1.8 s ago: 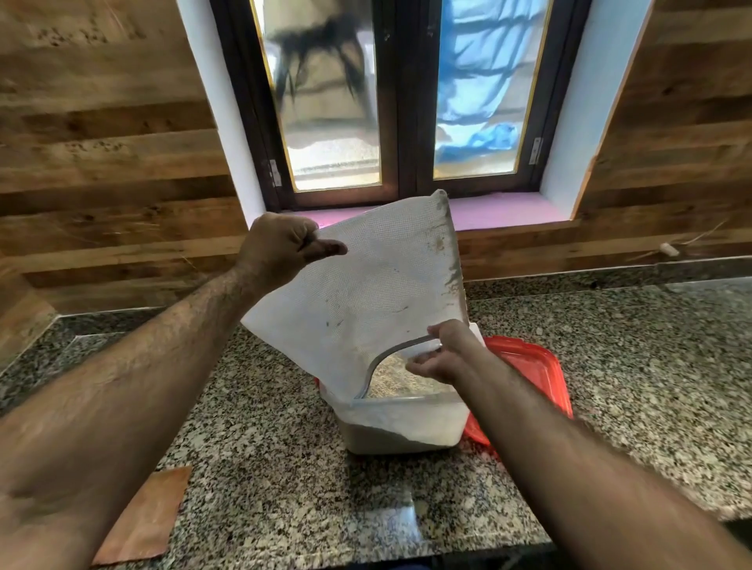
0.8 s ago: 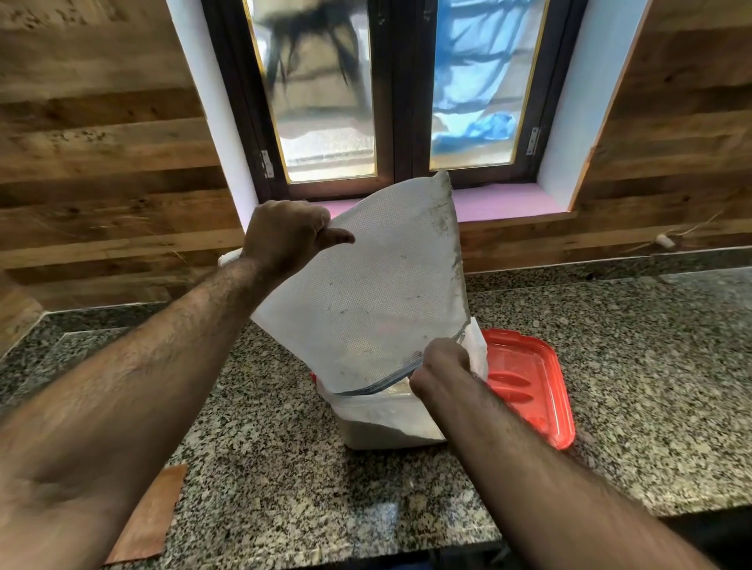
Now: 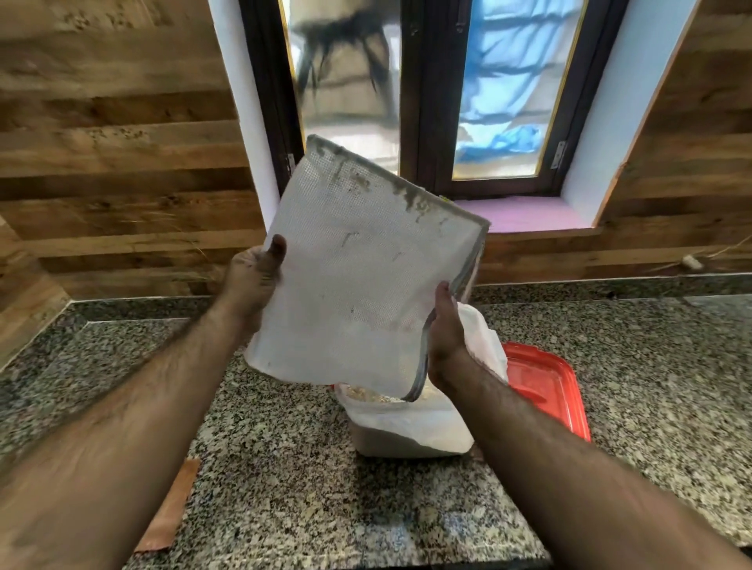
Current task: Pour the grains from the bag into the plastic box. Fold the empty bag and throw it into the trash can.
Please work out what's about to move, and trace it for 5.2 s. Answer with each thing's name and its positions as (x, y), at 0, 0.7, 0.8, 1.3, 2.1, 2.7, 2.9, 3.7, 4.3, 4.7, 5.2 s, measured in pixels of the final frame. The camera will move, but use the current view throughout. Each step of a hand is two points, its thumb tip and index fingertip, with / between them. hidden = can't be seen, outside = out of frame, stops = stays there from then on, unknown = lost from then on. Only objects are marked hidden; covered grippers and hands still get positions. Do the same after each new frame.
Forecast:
translucent zipper bag: (358, 270) (330, 281) (312, 283) (220, 393) (245, 453) (228, 434) (249, 434) stops
red plastic lid: (543, 388) (543, 388) (543, 388) (543, 388) (543, 388) (543, 388) (543, 388) (540, 395) (544, 277) (446, 270) (422, 340)
left hand: (285, 238)/(296, 264) (258, 255)/(277, 274) (241, 262)/(261, 280) (167, 380)/(173, 396) (213, 446)/(201, 413) (240, 381)/(239, 375) (292, 340)/(296, 331) (466, 379)/(427, 390) (470, 377)/(430, 360) (335, 255)/(331, 260) (369, 311)/(349, 324)
right hand: (441, 285)/(422, 285) (400, 226)/(397, 242) (375, 218)/(375, 231) (256, 336)/(280, 328) (278, 428)/(299, 394) (264, 385)/(273, 372) (349, 315)/(349, 301) (499, 454)/(510, 435) (510, 324)/(507, 307) (518, 250)/(516, 237) (484, 295)/(474, 323)

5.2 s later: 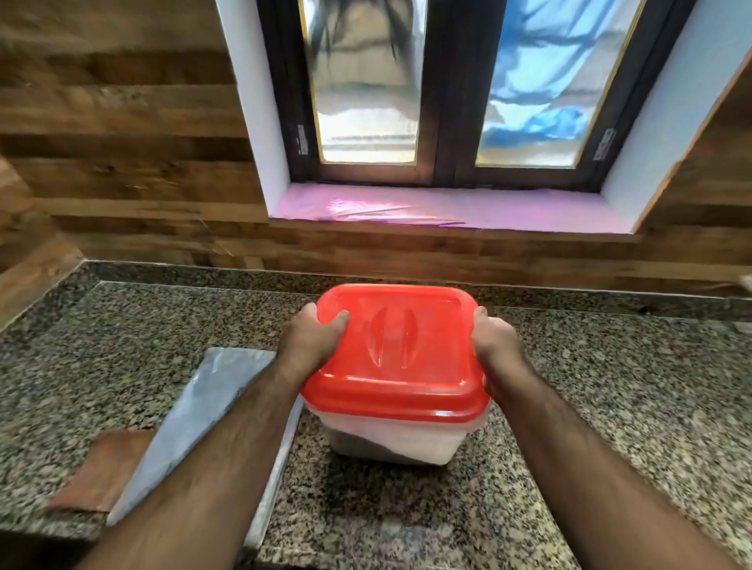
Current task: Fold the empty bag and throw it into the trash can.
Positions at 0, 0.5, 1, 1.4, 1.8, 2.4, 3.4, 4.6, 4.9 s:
translucent zipper bag: (197, 417) (197, 417) (197, 417) (197, 417) (197, 417) (197, 417) (234, 432) (195, 417) (201, 430)
clear plastic box: (394, 429) (394, 429) (394, 429) (394, 429) (394, 431) (395, 327) (407, 307) stops
red plastic lid: (396, 349) (398, 358) (399, 355) (398, 359) (400, 355) (400, 269) (404, 257) stops
left hand: (348, 308)/(330, 318) (356, 317)/(331, 321) (355, 319)/(318, 333) (357, 329)/(315, 309) (378, 351)/(337, 311) (382, 263)/(349, 241) (239, 392)/(230, 383) (170, 406)/(175, 399) (173, 402)/(185, 409)
right hand: (479, 304)/(465, 333) (459, 317)/(473, 349) (450, 321)/(486, 349) (450, 336)/(496, 327) (441, 343)/(482, 317) (428, 258)/(458, 244) (297, 411)/(316, 413) (302, 403)/(294, 405) (292, 433)/(282, 412)

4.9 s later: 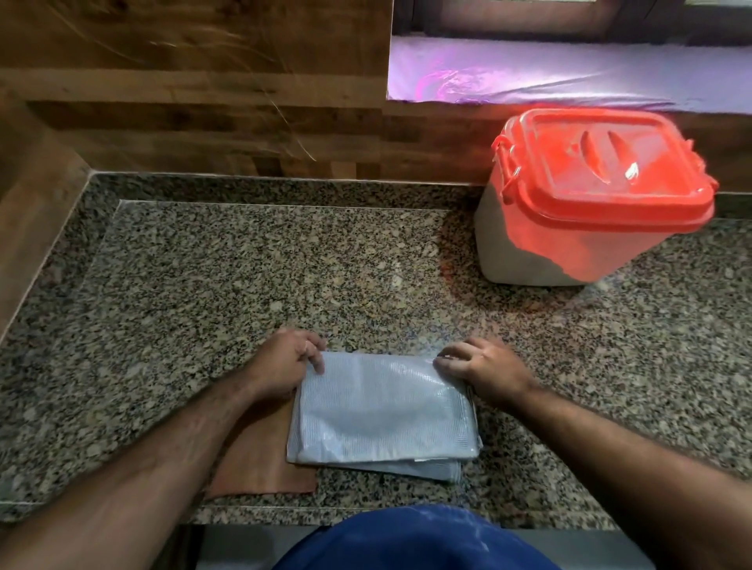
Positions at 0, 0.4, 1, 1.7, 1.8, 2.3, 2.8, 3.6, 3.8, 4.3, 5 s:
translucent zipper bag: (385, 411) (390, 425) (392, 429) outside outside outside outside outside outside outside outside
left hand: (299, 363)/(320, 371) (389, 381)/(400, 357) (353, 391)/(341, 369) outside outside outside outside outside outside outside outside
right hand: (454, 390)/(436, 366) (451, 385)/(426, 365) (497, 299)/(443, 347) outside outside outside outside outside outside outside outside

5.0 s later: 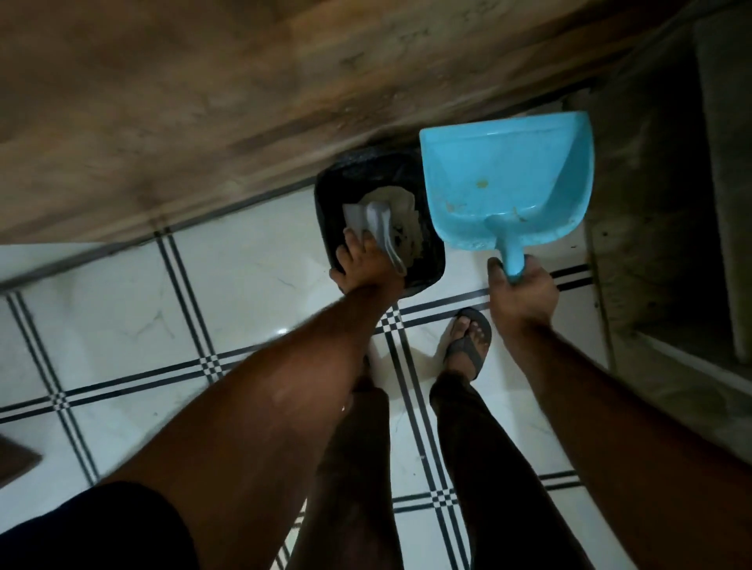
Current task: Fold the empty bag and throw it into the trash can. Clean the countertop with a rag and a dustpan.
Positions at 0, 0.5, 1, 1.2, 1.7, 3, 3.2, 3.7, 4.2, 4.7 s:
translucent zipper bag: (376, 229) (393, 248) (393, 248) hidden hidden hidden hidden hidden hidden hidden
blue dustpan: (508, 182) outside hidden hidden hidden hidden hidden hidden hidden hidden
left hand: (397, 272)/(363, 232) (365, 298)/(348, 241) unknown
right hand: (492, 261)/(500, 271) outside/(751, 350) unknown

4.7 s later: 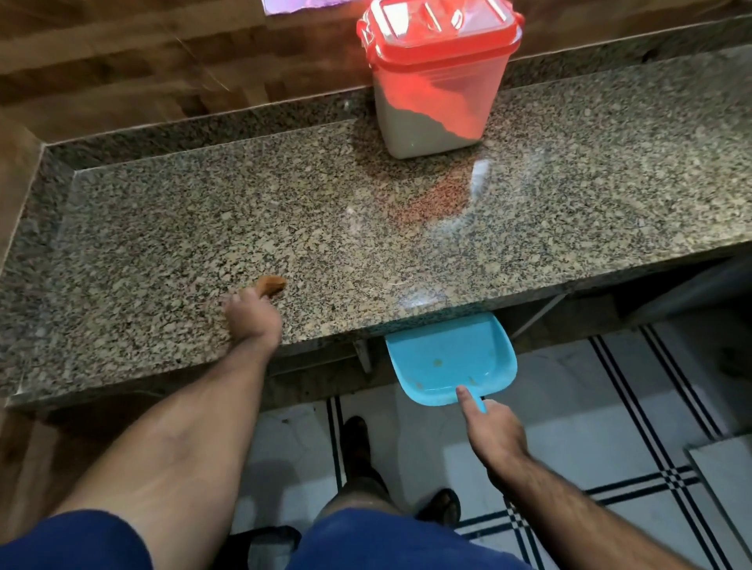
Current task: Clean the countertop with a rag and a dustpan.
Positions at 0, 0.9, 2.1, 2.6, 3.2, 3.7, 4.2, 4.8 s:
orange rag: (264, 288) (494, 272) (462, 272) (551, 258) (544, 268) (534, 262) (598, 238) (458, 346)
blue dustpan: (451, 358) (478, 347) (495, 348) (531, 350) (548, 344) (521, 341) (560, 346) (494, 374)
left hand: (261, 300)/(264, 300) (479, 273)/(487, 281) (458, 269)/(465, 267) (539, 259)/(564, 257) (533, 276)/(545, 270) (517, 266)/(529, 262) (575, 247)/(588, 246) (448, 334)/(452, 324)
right hand: (467, 384)/(471, 422) (480, 368)/(479, 398) (513, 372)/(523, 411) (541, 372)/(551, 410) (559, 368)/(565, 404) (534, 364)/(541, 402) (559, 370)/(558, 403) (504, 399)/(511, 431)

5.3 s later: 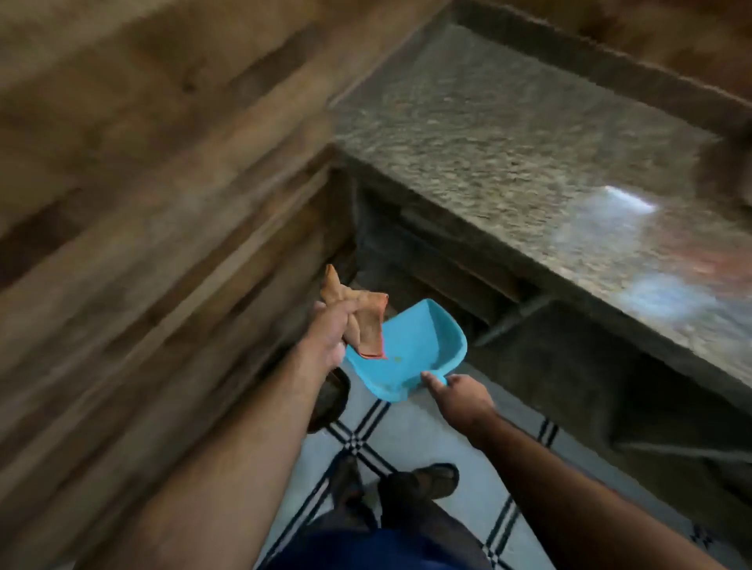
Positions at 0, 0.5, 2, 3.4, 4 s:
orange rag: (358, 313) (237, 400) (263, 415) (313, 329) (509, 193)
blue dustpan: (409, 350) (319, 379) (322, 396) (320, 388) (320, 388)
left hand: (367, 301)/(355, 301) (230, 411)/(230, 407) (252, 426)/(263, 413) (299, 309)/(307, 319) (462, 180)/(469, 170)
right hand: (423, 369)/(435, 400) (313, 383)/(336, 395) (321, 416)/(336, 423) (326, 307)/(310, 322) (522, 184)/(526, 180)

